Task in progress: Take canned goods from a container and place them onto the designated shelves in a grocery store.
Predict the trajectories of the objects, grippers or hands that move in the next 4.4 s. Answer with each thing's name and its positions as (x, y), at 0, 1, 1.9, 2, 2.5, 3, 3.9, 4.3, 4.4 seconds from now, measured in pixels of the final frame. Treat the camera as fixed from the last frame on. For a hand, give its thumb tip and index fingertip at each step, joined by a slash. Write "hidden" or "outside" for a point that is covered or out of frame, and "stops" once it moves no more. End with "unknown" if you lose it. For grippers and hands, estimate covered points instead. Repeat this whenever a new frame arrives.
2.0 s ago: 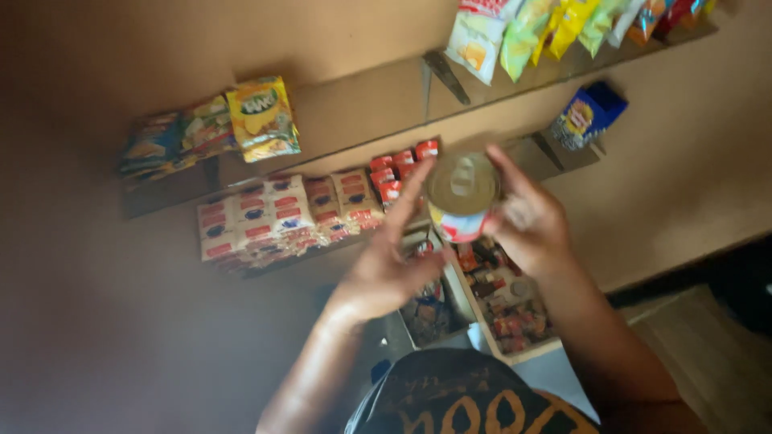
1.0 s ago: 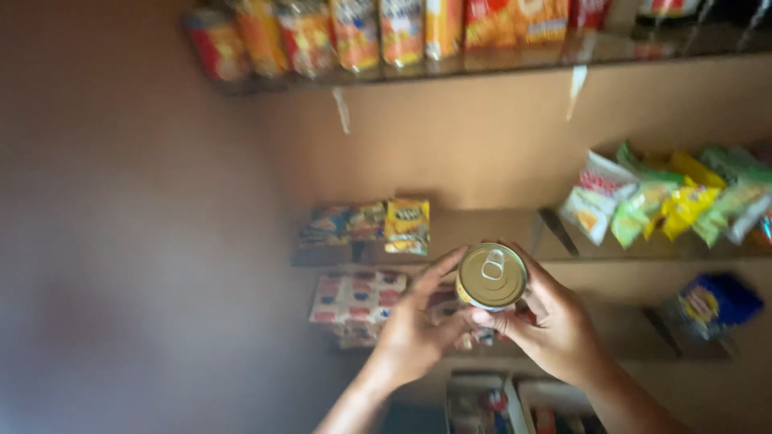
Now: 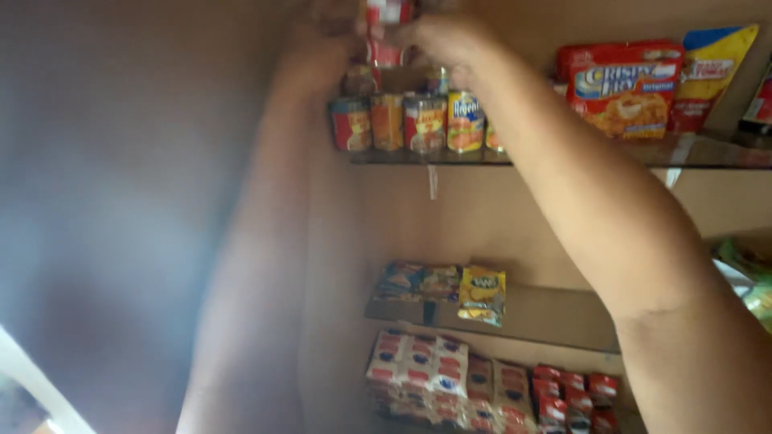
red, white and blue pull-tab can: (387, 31) (393, 80) (402, 86) (403, 89) (409, 89) outside stops
left hand: (362, 41)/(349, 1) (378, 76)/(375, 52) (384, 80)/(381, 57) (384, 83)/(380, 61) (392, 86)/(380, 64) (370, 88)/(363, 76) (443, 159)/(425, 142) (528, 144)/(520, 128) (553, 143)/(547, 127)
right hand: (375, 39)/(374, 26) (387, 92)/(401, 64) (397, 101)/(408, 68) (399, 102)/(411, 65) (417, 85)/(437, 52) (476, 61)/(489, 45) (687, 172)/(684, 132) (691, 221)/(685, 199) (702, 222)/(698, 203)

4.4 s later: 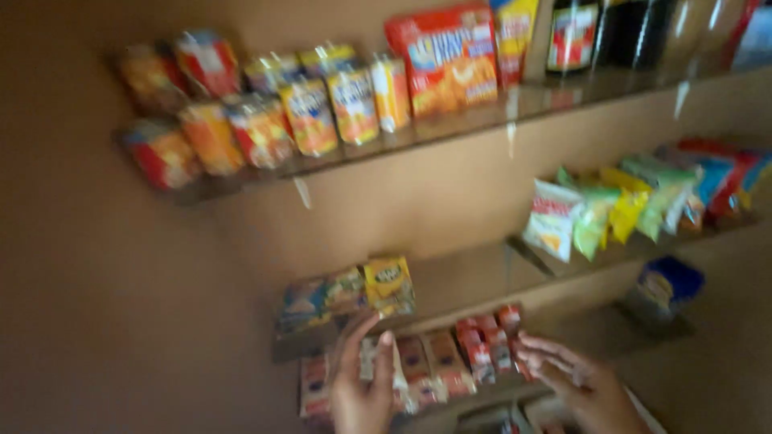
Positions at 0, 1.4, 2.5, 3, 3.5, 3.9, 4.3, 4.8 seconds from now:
short red liver spread can: hidden (640, 415) (629, 430) (586, 378) (555, 348) (547, 336) (534, 326) (549, 328)
left hand: (385, 339)/(373, 318) outside outside/(619, 429) (579, 386)/(573, 371) (558, 370)/(536, 345) (547, 354)/(525, 324) (544, 343)/(514, 315) (558, 354)/(516, 313)
right hand: (541, 368)/(527, 343) outside outside/(628, 419) (590, 403)/(594, 380) (558, 379)/(556, 333) (558, 360)/(549, 319) (555, 340)/(544, 311) (571, 344)/(559, 311)

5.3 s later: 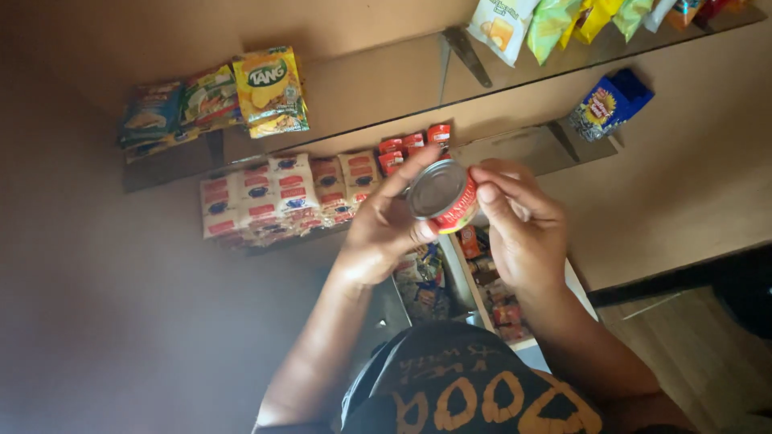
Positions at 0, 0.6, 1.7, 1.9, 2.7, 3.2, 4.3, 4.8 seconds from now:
short red liver spread can: (444, 198) (449, 192) (475, 207) (471, 205) (486, 215) (490, 222) (497, 219) (488, 216)
left hand: (434, 231)/(430, 148) (406, 185)/(424, 164) (434, 203)/(452, 175) (444, 217)/(452, 169) (471, 252)/(460, 172) (475, 253)/(472, 190) (482, 245)/(473, 201) (464, 228)/(468, 200)
right hand: (486, 196)/(481, 177) (490, 201)/(491, 171) (503, 224)/(503, 173) (503, 225)/(503, 169) (506, 246)/(507, 174) (514, 249)/(509, 185) (548, 204)/(505, 206) (529, 218)/(490, 225)

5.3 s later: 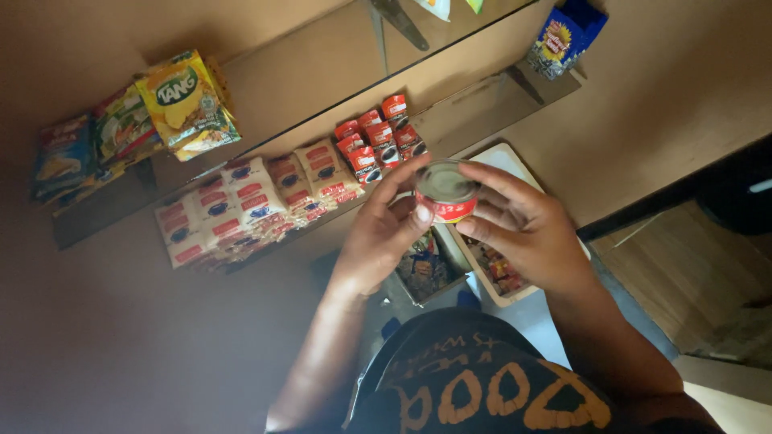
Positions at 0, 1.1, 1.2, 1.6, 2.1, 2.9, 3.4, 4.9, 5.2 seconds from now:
short red liver spread can: (446, 193) (440, 213) (440, 214) (439, 214) (449, 196) (341, 171) hidden outside outside
left hand: (432, 212)/(425, 159) (403, 199)/(429, 180) (405, 201)/(432, 179) (413, 200)/(445, 180) (420, 212)/(420, 169) (314, 212)/(299, 148) unknown
right hand: (463, 228)/(463, 168) (453, 242)/(466, 197) (454, 242)/(465, 196) (452, 244)/(458, 197) (455, 240)/(472, 156) (390, 164)/(363, 108) unknown

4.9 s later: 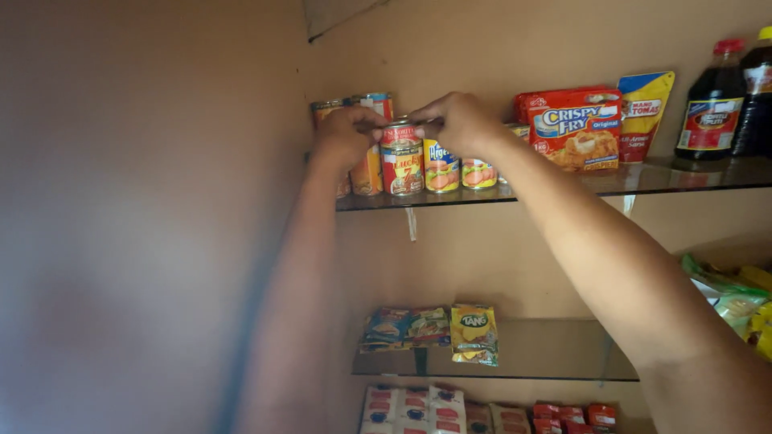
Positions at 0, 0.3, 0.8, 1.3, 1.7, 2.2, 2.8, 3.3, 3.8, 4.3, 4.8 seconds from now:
short red liver spread can: (401, 134) (407, 129) (399, 97) hidden hidden hidden hidden hidden hidden hidden hidden
green Fresca tuna can: hidden hidden hidden hidden outside outside outside (741, 390) (687, 319) (583, 289) (564, 283)
left hand: (381, 135)/(385, 123) (387, 134)/(388, 120) (372, 136)/(366, 116) (599, 239)/(599, 226) (730, 383)/(735, 378) outside outside outside (688, 380)/(681, 361) (603, 333)/(567, 305) (552, 290)/(532, 265)
right hand: (416, 134)/(411, 118) (422, 126)/(418, 109) (494, 111)/(492, 101) unknown

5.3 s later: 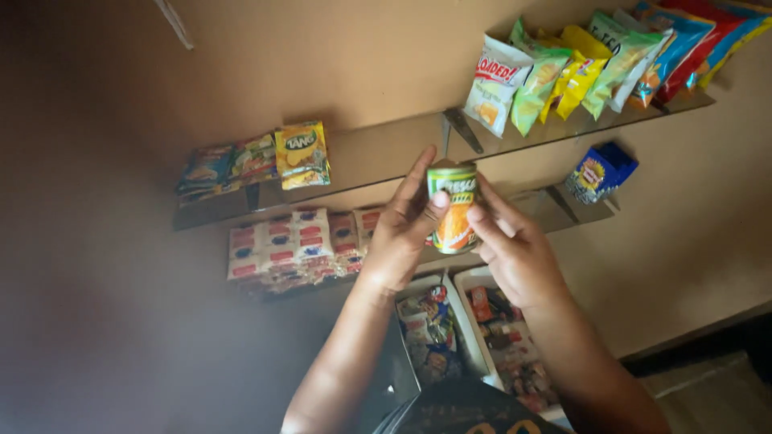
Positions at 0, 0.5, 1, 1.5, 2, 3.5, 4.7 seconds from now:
green Fresca tuna can: (454, 209) (483, 188) (499, 187) (498, 180) (508, 186) (528, 181) (541, 185)
left hand: (444, 195)/(435, 148) (461, 220)/(451, 153) (475, 222)/(464, 153) (490, 219)/(466, 150) (490, 223)/(478, 162) (517, 245)/(499, 178) (532, 250)/(505, 182)
right hand: (476, 210)/(470, 171) (499, 209)/(486, 171) (514, 210)/(494, 170) (521, 204)/(508, 174) (532, 218)/(514, 207) (558, 193)/(513, 179) (571, 186)/(535, 168)

